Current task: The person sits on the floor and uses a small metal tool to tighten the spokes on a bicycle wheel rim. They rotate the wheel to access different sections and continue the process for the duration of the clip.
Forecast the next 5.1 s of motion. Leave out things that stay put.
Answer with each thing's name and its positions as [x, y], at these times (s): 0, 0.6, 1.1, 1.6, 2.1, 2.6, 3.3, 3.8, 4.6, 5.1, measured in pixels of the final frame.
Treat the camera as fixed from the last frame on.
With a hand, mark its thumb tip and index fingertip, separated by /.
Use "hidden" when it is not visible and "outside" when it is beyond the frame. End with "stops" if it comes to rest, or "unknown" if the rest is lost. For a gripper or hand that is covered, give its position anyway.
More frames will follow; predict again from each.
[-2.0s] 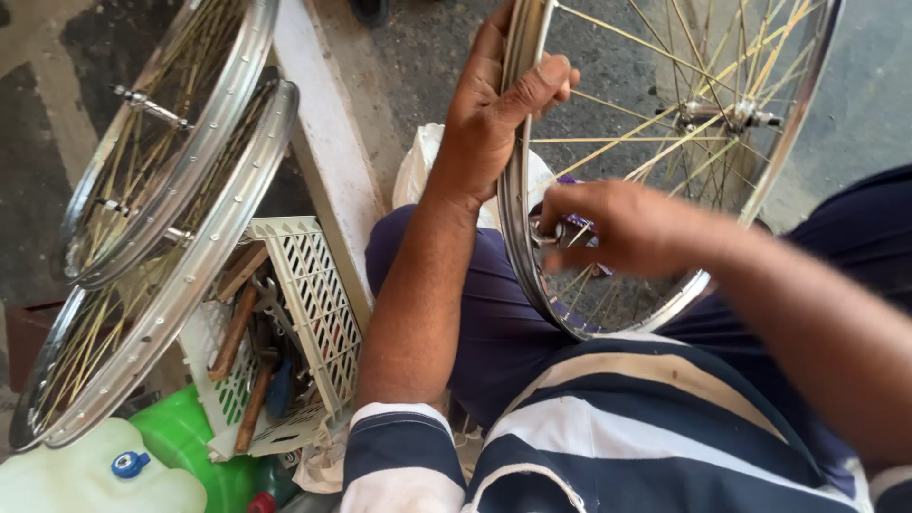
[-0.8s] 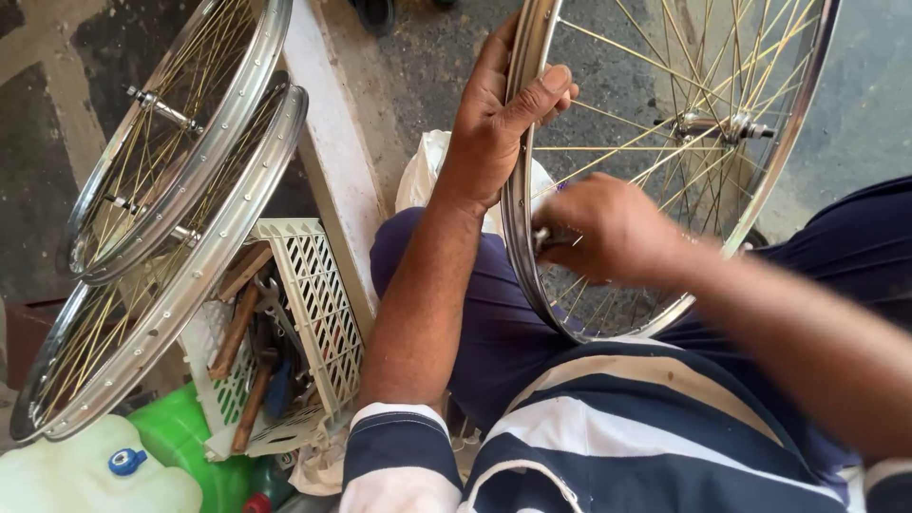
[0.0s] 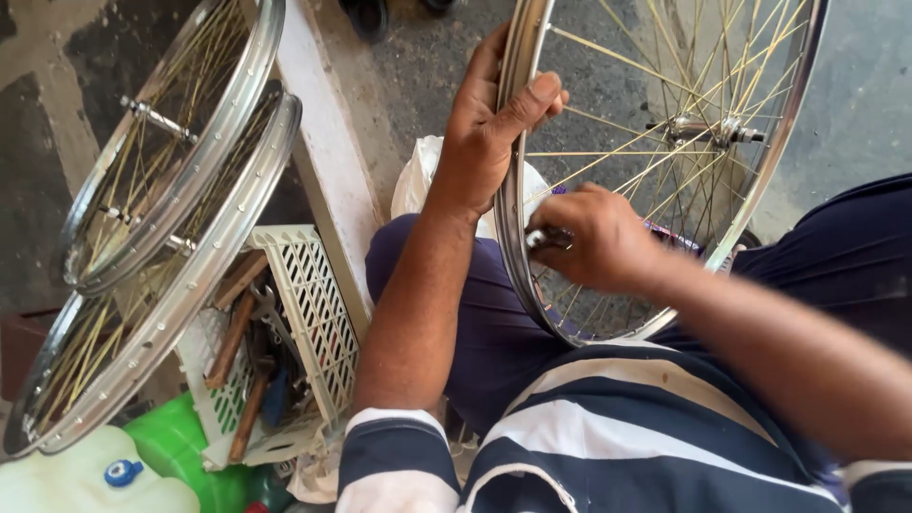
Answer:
small round metal spoke wrench: [546, 238] [546, 238] [539, 244] [534, 231] [539, 235] [536, 242] [534, 240] [540, 240] [541, 260] [548, 292]
left hand: [545, 84]/[531, 18] [544, 83]/[531, 22] [543, 84]/[533, 20] [541, 87]/[531, 24] [542, 85]/[533, 20] [543, 79]/[531, 16] [543, 87]/[530, 28] [542, 99]/[549, 63] [544, 75]/outside [496, 22]/[536, 24]
right hand: [531, 255]/[539, 230] [541, 269]/[554, 243] [541, 223]/[535, 218] [535, 236]/[542, 237] [541, 260]/[542, 255] [536, 257]/[556, 233] [531, 240]/[543, 245] [542, 264]/[541, 260] [545, 273]/[537, 254] [555, 306]/[546, 283]

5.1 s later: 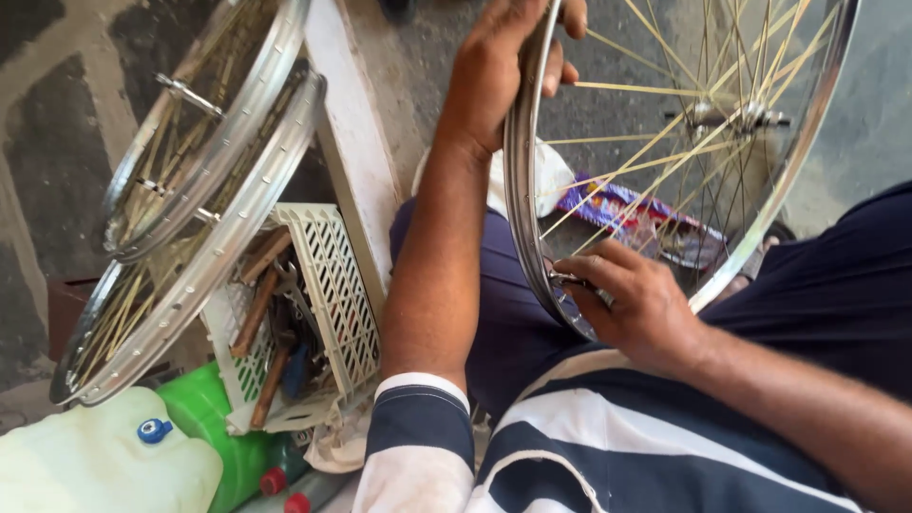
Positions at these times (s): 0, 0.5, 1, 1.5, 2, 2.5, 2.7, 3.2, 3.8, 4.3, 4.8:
chrome spoked bicycle wheel: [687, 117] [684, 117] [684, 118] [695, 116] [695, 115] [705, 109] [704, 115] [710, 106] [699, 108] stops
small round metal spoke wrench: [566, 278] [567, 273] [573, 317] [578, 214] [558, 208] [558, 224] [560, 227] [556, 225] [554, 225] [565, 222] [560, 230]
left hand: outside [532, 12]/[564, 35] [523, 23]/[559, 41] [532, 26]/[563, 24] [535, 36]/[566, 34] [516, 18]/[565, 32] [507, 22]/[575, 23] [578, 57]/[577, 23] [563, 61]/[568, 22] [575, 60]/[575, 16] [578, 69]/[581, 18]
right hand: [572, 293]/[564, 269] [569, 284]/[570, 262] [573, 334]/[573, 314] [582, 221]/[580, 192] [554, 213]/[558, 218] [557, 249]/[552, 214] [558, 245]/[569, 216] [556, 245]/[553, 211] [560, 249]/[543, 217] [551, 240]/[560, 208] [564, 229]/[551, 211]

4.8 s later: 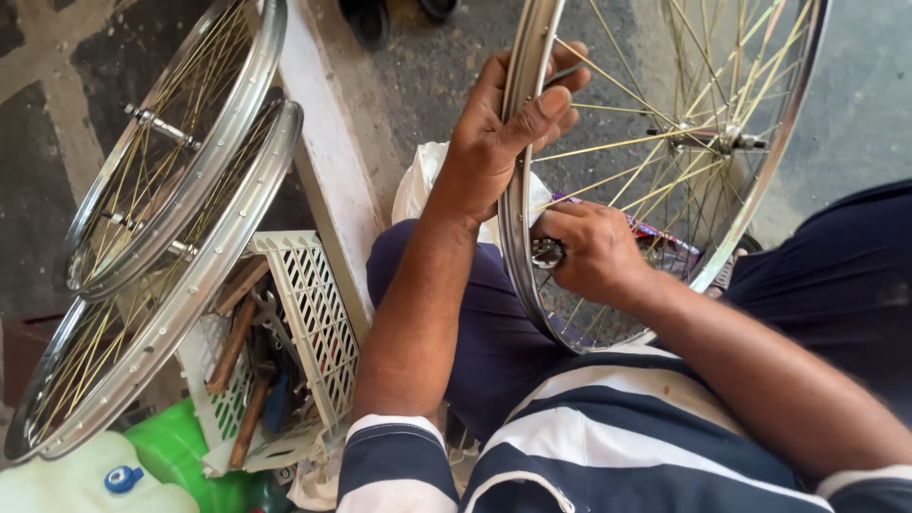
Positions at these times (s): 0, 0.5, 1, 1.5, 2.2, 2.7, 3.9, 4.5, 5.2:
chrome spoked bicycle wheel: [670, 140] [667, 132] [671, 126] [677, 134] [674, 142] [659, 144] [650, 136] stops
small round metal spoke wrench: [546, 251] [537, 239] [545, 249] [551, 239] [574, 255] [557, 234] [535, 257] [538, 248] [538, 249]
left hand: [551, 102]/[552, 53] [545, 101]/[545, 56] [552, 105]/[549, 51] [558, 102]/[559, 42] [551, 101]/[545, 2] [500, 45]/[531, 70] [493, 59]/[520, 79] [503, 60]/[527, 81] [507, 64]/[531, 86]
right hand: [549, 249]/[536, 233] [540, 260]/[544, 248] [543, 259]/[546, 245] [556, 276]/[558, 261] [589, 266]/[569, 247] [564, 258]/[561, 238] [544, 282]/[530, 248] [533, 267]/[538, 233] [536, 279]/[538, 239]

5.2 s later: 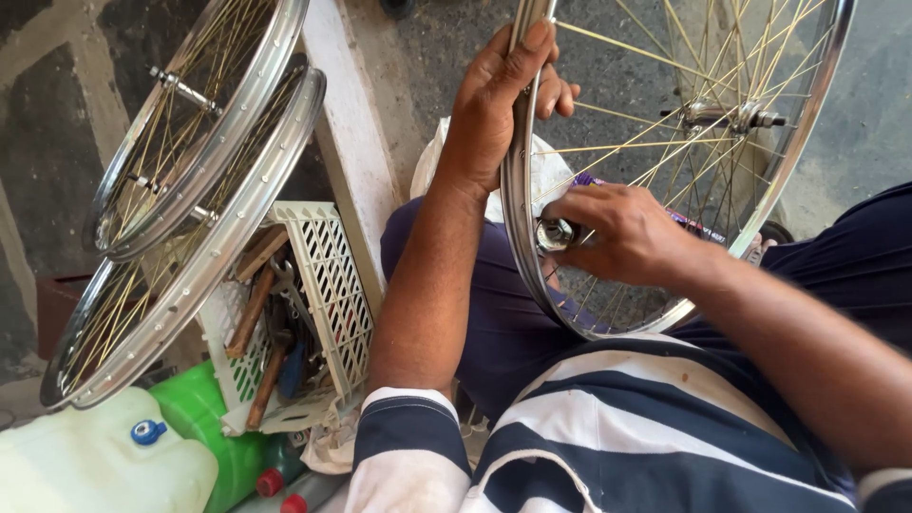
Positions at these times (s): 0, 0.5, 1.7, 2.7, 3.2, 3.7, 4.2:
left hand: [535, 40]/[557, 64] [536, 42]/[553, 60] [552, 45]/[560, 62] [571, 65]/[557, 67] [568, 70]/[558, 69] [576, 63]/[564, 70] [575, 66]/[564, 66]
right hand: [551, 263]/[554, 224] [548, 259]/[562, 235] [552, 229]/[548, 229] [546, 241]/[545, 213] [540, 247]/[549, 240] [559, 262]/[568, 239] [558, 231]/[549, 213]

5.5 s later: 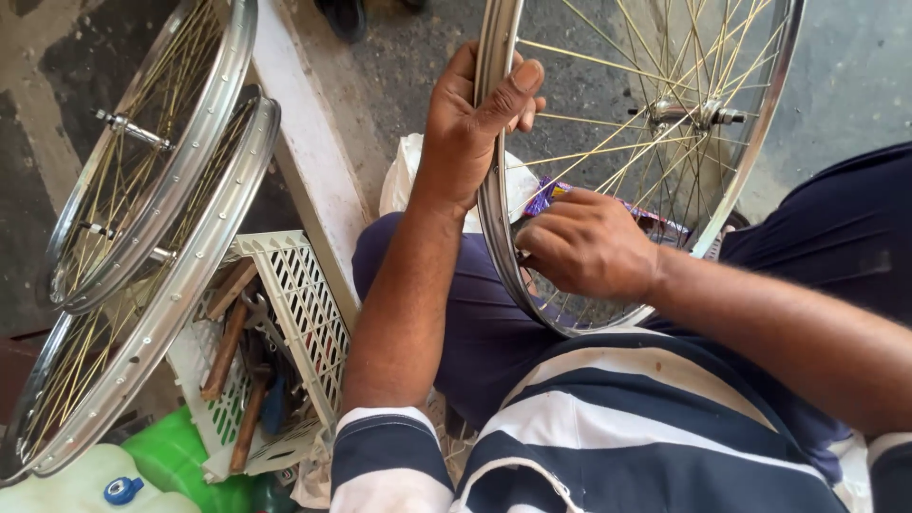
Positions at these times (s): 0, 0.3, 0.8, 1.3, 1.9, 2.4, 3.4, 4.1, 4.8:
chrome spoked bicycle wheel: [650, 114] [650, 112] [646, 115] [650, 119] [644, 90] [639, 116] [574, 55] [561, 64] [597, 87]
small round metal spoke wrench: [524, 247] [526, 240] [531, 240] [535, 221] hidden hidden hidden hidden hidden
thin black rod tool: hidden hidden hidden [533, 69] hidden hidden [477, 124] [469, 130] [469, 130]
left hand: [531, 73]/[520, 77] [528, 72]/[520, 68] [528, 76]/[518, 74] [532, 98]/outside [464, 24]/[504, 26] [483, 35]/[508, 70] [389, 113]/[406, 109] [425, 173]/[446, 184] outside
right hand: [519, 261]/[523, 243] [536, 241]/[527, 223] [532, 272]/[535, 241] [556, 228]/[533, 216] [559, 259]/[547, 248] [654, 184]/[660, 168] outside [777, 109]/[780, 108] outside

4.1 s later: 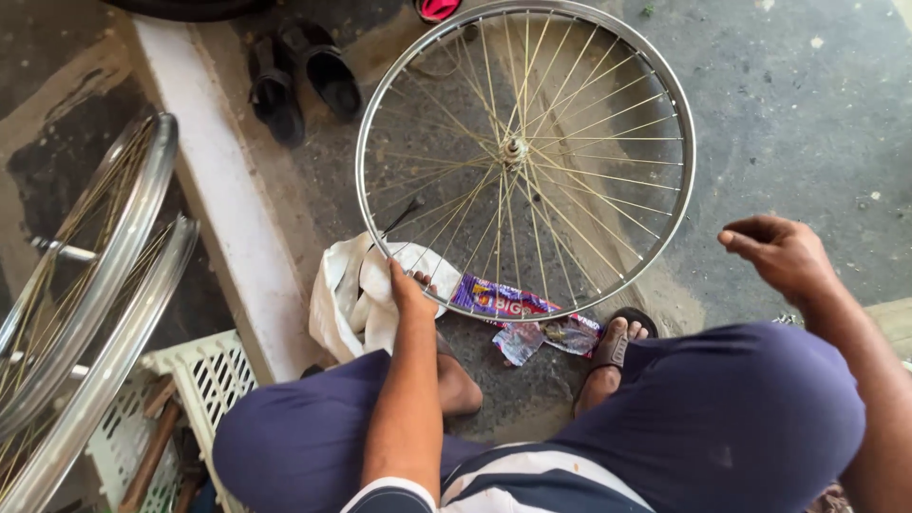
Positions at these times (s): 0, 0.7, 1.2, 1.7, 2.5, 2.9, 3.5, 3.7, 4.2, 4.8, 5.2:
chrome spoked bicycle wheel: [524, 157] [549, 203] [549, 203] [549, 203] [549, 203] [549, 203] [535, 174] [518, 172] [506, 288] [525, 295] [503, 339]
small round metal spoke wrench: hidden hidden hidden hidden [583, 265] [610, 251] [595, 264] [603, 258] [611, 258] [590, 258] [540, 305]
left hand: [388, 261]/[409, 271] [520, 122]/[488, 97] outside unknown
right hand: [721, 238]/[726, 232] [696, 96]/[732, 56] [670, 133]/[717, 104] [657, 146]/[706, 114] [693, 159]/[710, 143] [616, 258]/[614, 231] [590, 279]/[599, 263] [595, 267]/[610, 261] [593, 271]/[617, 260] [609, 249]/[602, 256] [547, 314]/[556, 317]

